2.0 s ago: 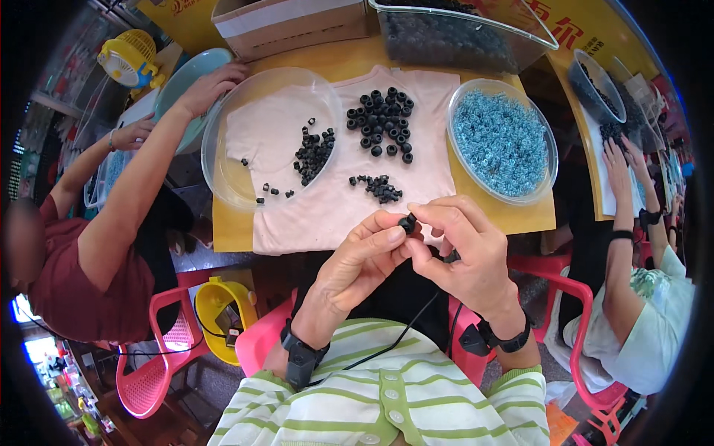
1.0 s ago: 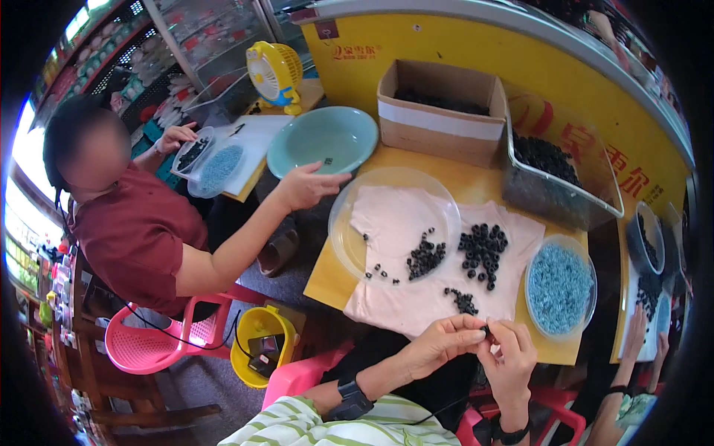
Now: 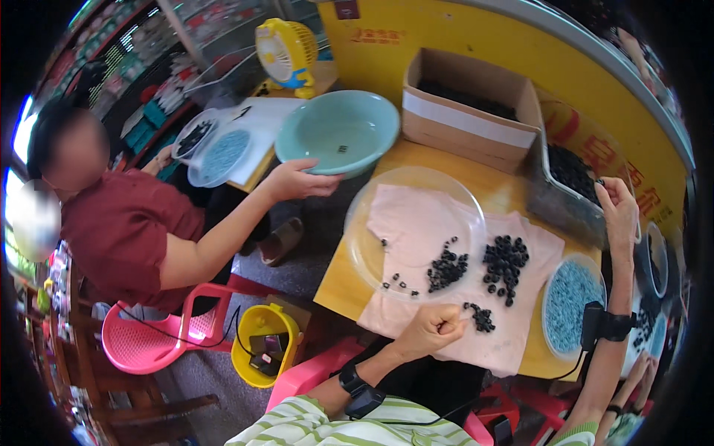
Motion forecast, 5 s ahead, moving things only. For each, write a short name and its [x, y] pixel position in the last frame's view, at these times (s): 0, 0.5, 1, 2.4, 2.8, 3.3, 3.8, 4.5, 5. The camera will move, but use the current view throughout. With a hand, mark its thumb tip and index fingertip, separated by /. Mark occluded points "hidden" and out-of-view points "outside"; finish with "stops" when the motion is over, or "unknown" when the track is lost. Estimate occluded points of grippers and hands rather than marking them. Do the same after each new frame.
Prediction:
left hand: [464, 324]/[436, 329] [465, 324]/[438, 328] [464, 321]/[437, 325] [469, 308]/[443, 313] [472, 303]/[446, 307] [473, 303]/[447, 308] [468, 310]/[440, 317] [452, 323]/[425, 330] [452, 311]/[423, 320]
right hand: [599, 187]/[601, 180] [592, 181]/[596, 178] [593, 180]/[594, 181] [504, 376]/[503, 372] [495, 404]/[494, 399] outside unknown

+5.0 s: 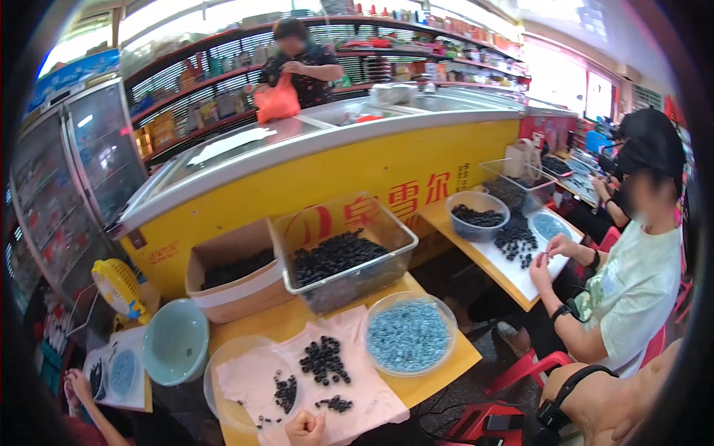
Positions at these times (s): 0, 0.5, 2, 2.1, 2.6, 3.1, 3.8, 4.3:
black round plastic cap: hidden hidden hidden hidden [325, 383] [330, 411] [342, 435] [350, 430]
left hand: [325, 412]/[309, 431] [320, 416]/[305, 430] [320, 412]/[316, 402] [325, 413]/[319, 403] [327, 401]/[321, 389] [329, 421]/[320, 407] [344, 440]/[338, 429] [351, 434]/[344, 426]

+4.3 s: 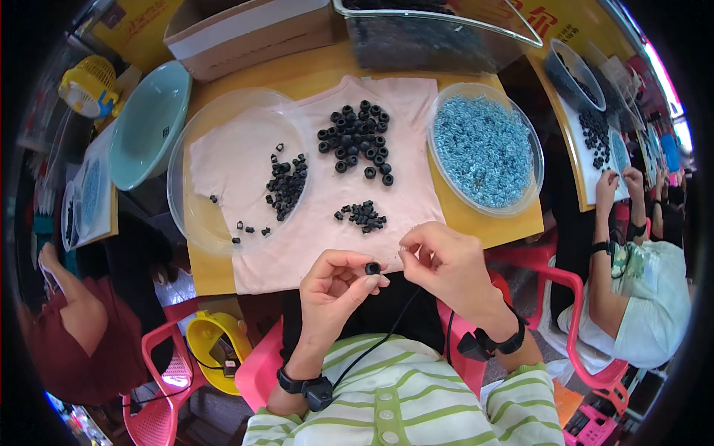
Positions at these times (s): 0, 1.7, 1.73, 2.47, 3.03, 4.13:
black round plastic cap: [373, 269] [359, 263] [359, 262] [359, 274] [384, 267] hidden
left hand: [373, 277]/[366, 259] [348, 271]/[349, 254] [350, 270]/[352, 253] [356, 285]/[354, 263] [374, 274]/[369, 267] [286, 173]/[288, 156]
right hand: [407, 258]/[409, 246] [359, 223]/[350, 214] [358, 222]/[353, 213] [379, 272]/[372, 259] [396, 273]/[393, 256] [441, 28]/[450, 23]

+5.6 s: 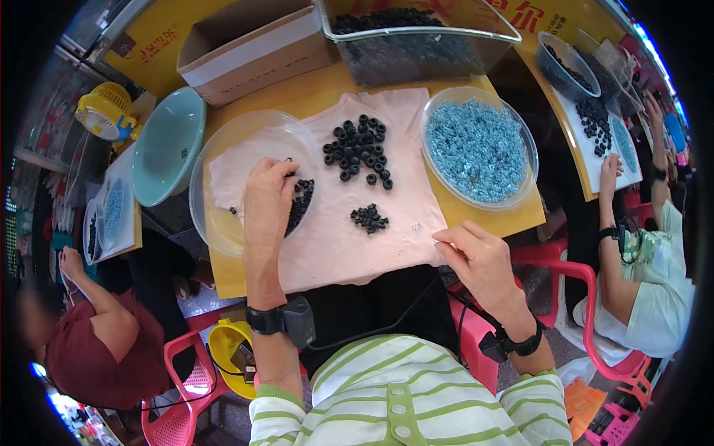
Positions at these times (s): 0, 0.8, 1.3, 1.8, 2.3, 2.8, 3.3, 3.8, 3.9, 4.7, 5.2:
black round plastic cap: hidden [325, 212] [371, 246] [389, 251] [386, 248] [385, 247] [381, 250] [371, 247] [372, 248] [368, 242] [369, 242]
small metal spring: [417, 227] [413, 237] [410, 244] [402, 254] [406, 248] [398, 248] hidden hidden hidden hidden hidden
left hand: [289, 179]/[291, 167] [326, 228]/[320, 199] [354, 248]/[372, 230] [375, 252]/[389, 238] [375, 253]/[384, 243] [375, 252]/[381, 241] [373, 258]/[378, 246] [363, 253]/[368, 241] [363, 253]/[368, 240] [361, 249]/[365, 232] [361, 251]/[365, 234]
right hand: [445, 247]/[444, 239] [427, 233]/[428, 226] [419, 250]/[420, 241] [411, 258]/[412, 249] [413, 252]/[416, 241] [408, 253]/[407, 240] [400, 265]/[390, 248] [389, 213]/[380, 203] [390, 214]/[379, 204] [383, 207]/[382, 202] [394, 234]/[389, 226]

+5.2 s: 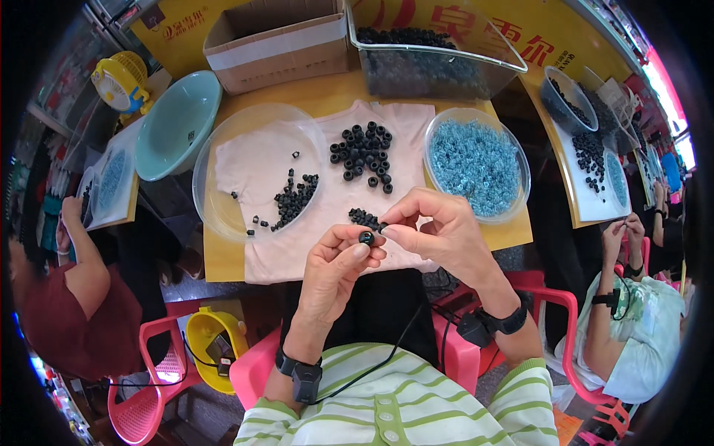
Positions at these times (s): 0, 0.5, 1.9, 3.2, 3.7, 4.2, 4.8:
black round plastic cap: [366, 239] [375, 242] [373, 234] [376, 193] hidden hidden hidden
left hand: [358, 246]/[363, 230] [366, 251]/[368, 239] [362, 243]/[366, 232] [353, 221]/[360, 213] [293, 164]/[295, 151] [294, 174]/[295, 167] [404, 232]/[408, 219]
right hand: [393, 231]/[389, 223] [390, 238]/[389, 231] [386, 242]/[384, 224] [385, 205]/[395, 189] [436, 41]/[452, 39] [468, 188]/[472, 186] [449, 188]/[452, 185]

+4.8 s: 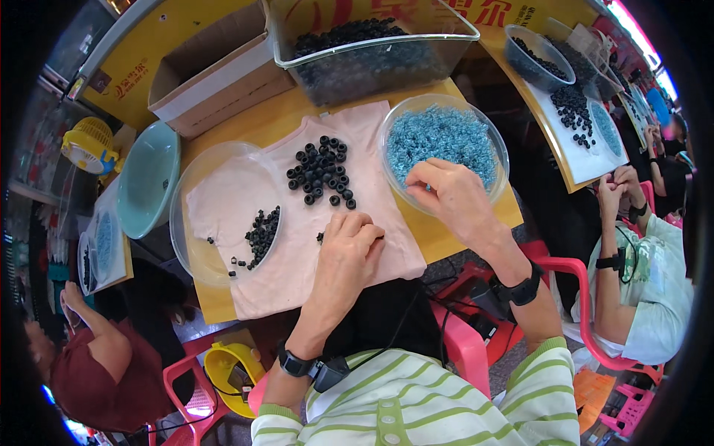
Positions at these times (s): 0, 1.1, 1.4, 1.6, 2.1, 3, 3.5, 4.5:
black round plastic cap: hidden hidden [314, 247] [321, 244] [315, 250] hidden hidden [334, 268]
small metal spring: hidden hidden hidden hidden [390, 229] [366, 260] [370, 265] [382, 250]
left hand: [379, 244]/[379, 230] [329, 257]/[319, 244] [320, 255]/[311, 244] [325, 252]/[318, 241] [322, 258]/[312, 240] [362, 272]/[359, 252] [364, 271]/[362, 258] [337, 276]/[334, 254]
right hand: [416, 189]/[419, 185] [417, 185]/[414, 184] [421, 185]/[419, 180] [424, 183]/[426, 176] [395, 228]/[397, 226] [370, 250]/[375, 260] [376, 255]/[375, 264] [394, 257]/[392, 247]

